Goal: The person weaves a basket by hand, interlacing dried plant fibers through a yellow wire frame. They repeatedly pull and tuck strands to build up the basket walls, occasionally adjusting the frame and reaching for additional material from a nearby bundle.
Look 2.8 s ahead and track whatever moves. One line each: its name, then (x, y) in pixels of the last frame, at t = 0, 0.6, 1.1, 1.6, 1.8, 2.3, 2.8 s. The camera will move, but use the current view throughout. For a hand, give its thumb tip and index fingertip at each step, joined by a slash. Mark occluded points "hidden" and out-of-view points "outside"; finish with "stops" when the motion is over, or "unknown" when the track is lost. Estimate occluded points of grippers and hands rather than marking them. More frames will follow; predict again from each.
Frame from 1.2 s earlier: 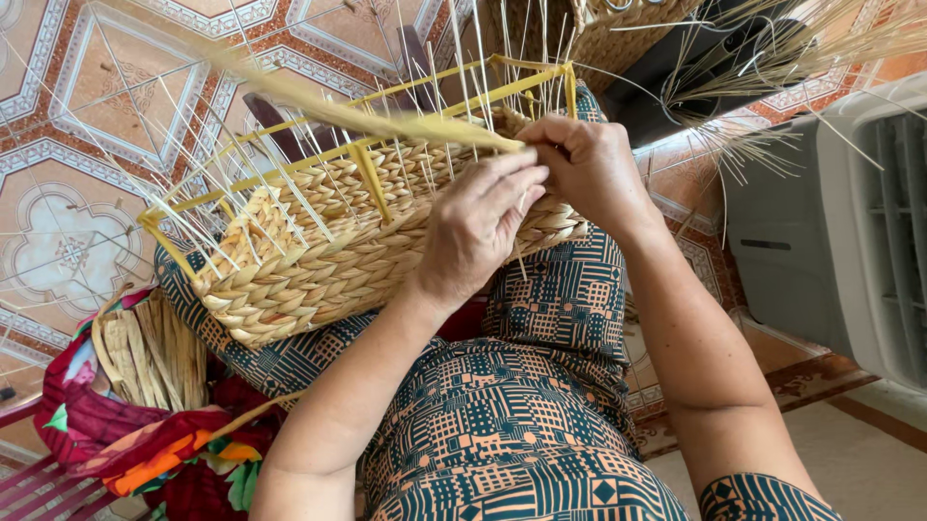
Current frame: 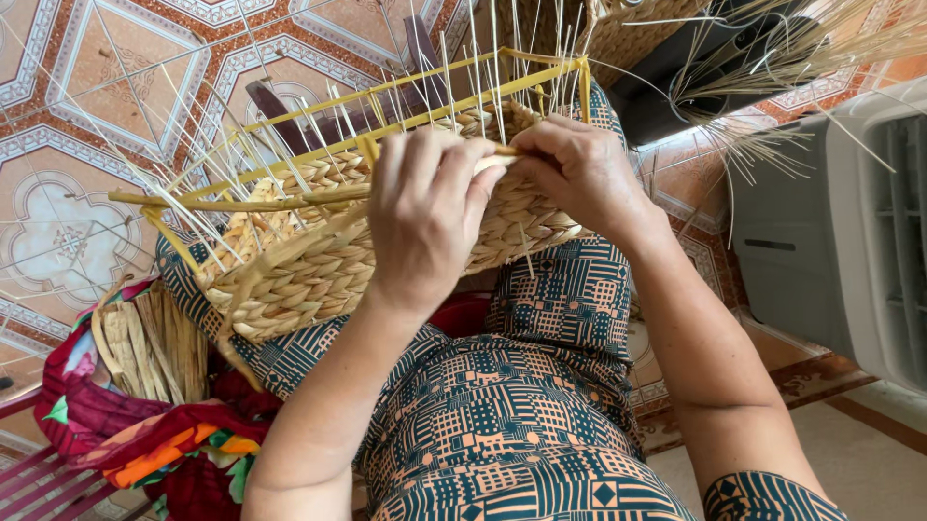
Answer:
woven basket with yellow wire frame: (362, 220) (367, 216) (365, 211) (368, 207) (368, 208) (378, 208) (364, 209)
dried plant fiber strand: (297, 200) (311, 224) (279, 237) (301, 276) (311, 264) (384, 162) (433, 70)
dried plant fiber strand: (297, 246) (324, 155) (316, 239) (307, 308) (303, 253) (363, 211) (294, 255)
left hand: (502, 180)/(481, 162) (511, 134)/(520, 144) (497, 198)/(473, 150) (465, 195)/(452, 193) (479, 216)/(472, 157) (371, 178)/(358, 173) (482, 126)/(484, 142)
right hand: (519, 162)/(521, 143) (524, 138)/(523, 130) (508, 144)/(503, 140) (516, 158)/(525, 151) (514, 149)/(527, 139) (488, 169)/(489, 155) (503, 143)/(502, 133)

